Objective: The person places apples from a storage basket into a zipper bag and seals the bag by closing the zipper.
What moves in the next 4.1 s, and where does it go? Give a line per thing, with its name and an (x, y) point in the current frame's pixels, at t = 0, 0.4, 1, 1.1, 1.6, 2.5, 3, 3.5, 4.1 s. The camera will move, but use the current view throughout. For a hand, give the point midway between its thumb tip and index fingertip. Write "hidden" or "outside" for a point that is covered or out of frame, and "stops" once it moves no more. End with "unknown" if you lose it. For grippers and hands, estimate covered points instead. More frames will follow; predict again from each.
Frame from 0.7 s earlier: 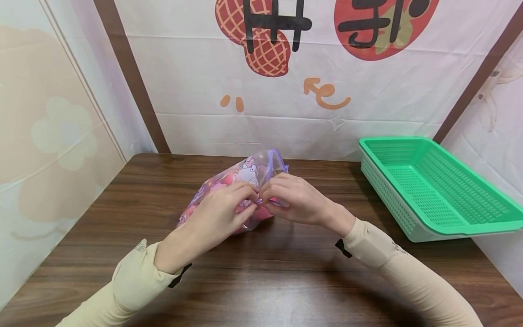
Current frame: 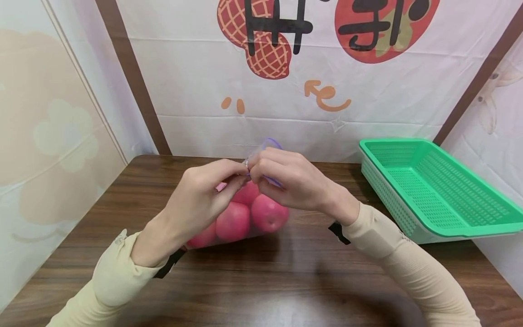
clear zipper bag of red apples: (241, 207) (242, 210) (247, 198) (247, 197) (258, 183) (255, 197) (252, 191) (242, 173) (219, 158)
left hand: (238, 179) (228, 161) (213, 149) (213, 147) (217, 135) (231, 149) (208, 143) (178, 132) (163, 108)
right hand: (250, 179) (245, 164) (258, 157) (259, 155) (256, 135) (243, 156) (267, 154) (288, 146) (261, 133)

